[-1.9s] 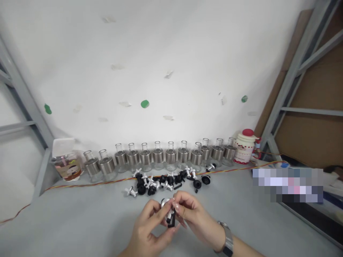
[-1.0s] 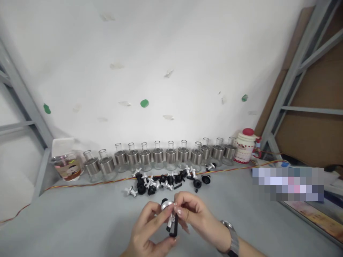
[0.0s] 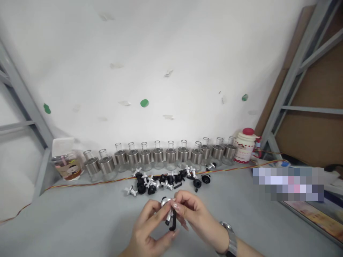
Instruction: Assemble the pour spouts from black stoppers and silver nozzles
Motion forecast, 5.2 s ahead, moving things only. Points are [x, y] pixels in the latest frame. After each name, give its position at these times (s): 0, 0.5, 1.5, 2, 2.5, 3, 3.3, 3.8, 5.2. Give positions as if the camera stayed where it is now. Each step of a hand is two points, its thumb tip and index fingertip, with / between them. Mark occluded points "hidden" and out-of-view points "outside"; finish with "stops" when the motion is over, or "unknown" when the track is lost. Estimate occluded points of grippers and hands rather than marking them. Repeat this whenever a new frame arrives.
left hand: [171, 232]/[171, 204] [169, 225]/[172, 203] [170, 224]/[173, 203] [168, 221]/[173, 202] [171, 219]/[172, 198] [167, 217]/[170, 198] [172, 225]/[170, 197] [168, 220]/[171, 198] [169, 224]/[171, 199]

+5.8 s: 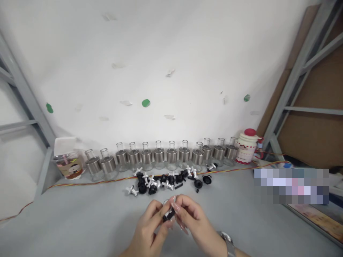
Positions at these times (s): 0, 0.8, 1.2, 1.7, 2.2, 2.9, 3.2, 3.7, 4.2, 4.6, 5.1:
silver pour spout with black stopper and lever: [169, 213] [171, 207] [171, 201] [205, 167] [206, 171] [169, 204] [164, 205] [162, 201] [171, 198] [212, 165] [209, 168]
left hand: [167, 223]/[172, 201] [172, 217]/[177, 200] [172, 212]/[172, 192] [168, 206]/[167, 187] [168, 209]/[166, 190] [166, 199]/[169, 192] [164, 193]/[166, 188] [169, 200]/[152, 183] [172, 216]/[161, 186] [168, 211]/[167, 188] [169, 215]/[170, 192]
right hand: [175, 203]/[179, 215] [178, 200]/[181, 210] [177, 191]/[179, 202] [206, 162]/[205, 169] [205, 176]/[207, 175] [171, 207]/[168, 198] [193, 177]/[190, 176] [195, 169]/[195, 169] [173, 198]/[170, 194] [211, 166]/[211, 159] [194, 174]/[192, 175]

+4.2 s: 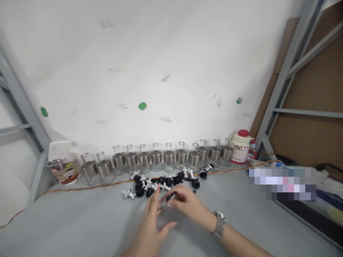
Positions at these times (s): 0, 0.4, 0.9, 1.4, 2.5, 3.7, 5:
silver pour spout with black stopper and lever: [168, 199] [208, 166] [205, 169] stops
black stopper: [196, 184] [196, 184] [196, 184] [196, 184] [196, 184] [196, 184] [199, 172]
silver nozzle: [192, 174] [192, 174] [192, 174] [190, 174] [169, 210] [167, 209] [167, 206]
left hand: [169, 218]/[159, 188] [166, 213]/[164, 190] [166, 217]/[167, 194] [168, 217]/[170, 198] [165, 214]/[172, 197] [168, 213]/[170, 199] [168, 209]/[170, 200]
right hand: [171, 199]/[167, 196] [207, 167]/[208, 160] [191, 176]/[189, 176] [190, 177]/[189, 176] [166, 211]/[171, 213] [209, 170]/[206, 167] [196, 173]/[196, 170]

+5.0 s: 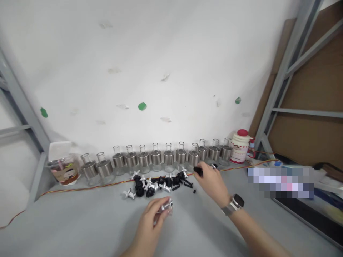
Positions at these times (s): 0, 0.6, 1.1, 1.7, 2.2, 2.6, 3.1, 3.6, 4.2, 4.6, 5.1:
black stopper: [199, 171] [174, 190] [166, 200] [164, 204] [161, 203] [160, 203] [164, 208] [164, 213] [165, 210] [163, 212] [161, 208]
silver nozzle: [167, 206] [161, 201] [159, 203] [159, 204] [158, 199] [157, 200] hidden hidden hidden hidden [162, 201]
left hand: [168, 208]/[170, 200] [163, 194]/[163, 200] [155, 190]/[162, 189] [169, 205]/[167, 199] [168, 203]/[165, 200] [166, 203]/[163, 200] [164, 204]/[168, 204] [163, 203]/[167, 209] [164, 202]/[167, 201] [165, 208]/[168, 213] [160, 197]/[164, 202]
right hand: [196, 173]/[195, 170] [176, 185]/[177, 189] [169, 202]/[167, 197] [172, 210]/[163, 205] [169, 217]/[166, 193] [167, 222]/[164, 192] [166, 201]/[167, 213] [165, 202]/[167, 214] [166, 198]/[164, 211] [165, 205]/[166, 216] [169, 193]/[169, 207]

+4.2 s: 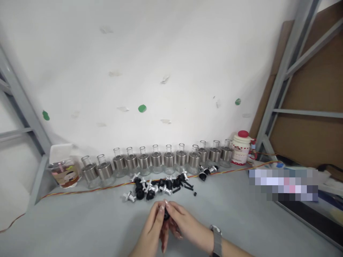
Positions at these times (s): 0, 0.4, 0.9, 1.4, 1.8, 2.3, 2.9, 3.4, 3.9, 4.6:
black stopper: [166, 213] [164, 216] [161, 212] [159, 212] [159, 213] [162, 215] [168, 224] [168, 224] [168, 225] [160, 212]
silver nozzle: hidden hidden [162, 204] [161, 204] [161, 205] [163, 208] [168, 213] [167, 209] [166, 209] [159, 202]
small black cap: [195, 194] [195, 194] [195, 194] [194, 193] [190, 195] [182, 198] [169, 202] [168, 201] [168, 200] hidden
left hand: [164, 205]/[168, 204] [165, 211]/[169, 216] [160, 200]/[164, 206] [167, 206]/[162, 196] [167, 207]/[163, 199] [170, 210]/[165, 203] [171, 219]/[169, 202] [169, 214]/[168, 200] [168, 212]/[170, 198] [166, 202]/[162, 196]
right hand: [166, 201]/[165, 215] [165, 209]/[166, 219] [169, 196]/[170, 211] [193, 190]/[192, 188] [196, 191]/[192, 190] unknown

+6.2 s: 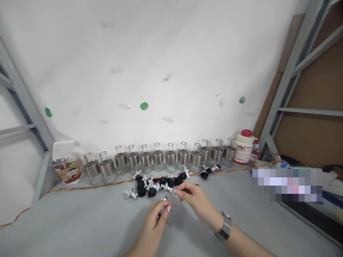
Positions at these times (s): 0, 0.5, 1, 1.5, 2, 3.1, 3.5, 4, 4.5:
silver nozzle: [163, 203] [162, 205] [164, 207] [165, 211] [169, 212] [170, 213] [171, 214] [171, 216] [172, 218]
black plastic lever: [174, 199] [172, 207] [171, 210] [173, 202] [170, 212] [172, 219] [170, 218] [170, 221] [169, 222]
left hand: [170, 207]/[173, 205] [169, 210]/[168, 215] [169, 212]/[168, 219] [169, 211]/[165, 196] [170, 216]/[174, 216] [169, 223]/[174, 202] [170, 222]/[178, 212] [170, 223]/[178, 208] [170, 223]/[167, 194]
right hand: [175, 190]/[177, 192] [174, 199]/[175, 202] [173, 203]/[174, 208] [175, 194]/[180, 202] [172, 200]/[178, 210] [177, 208]/[177, 218] [177, 210]/[176, 220] [178, 212]/[177, 220] [178, 213]/[176, 221]

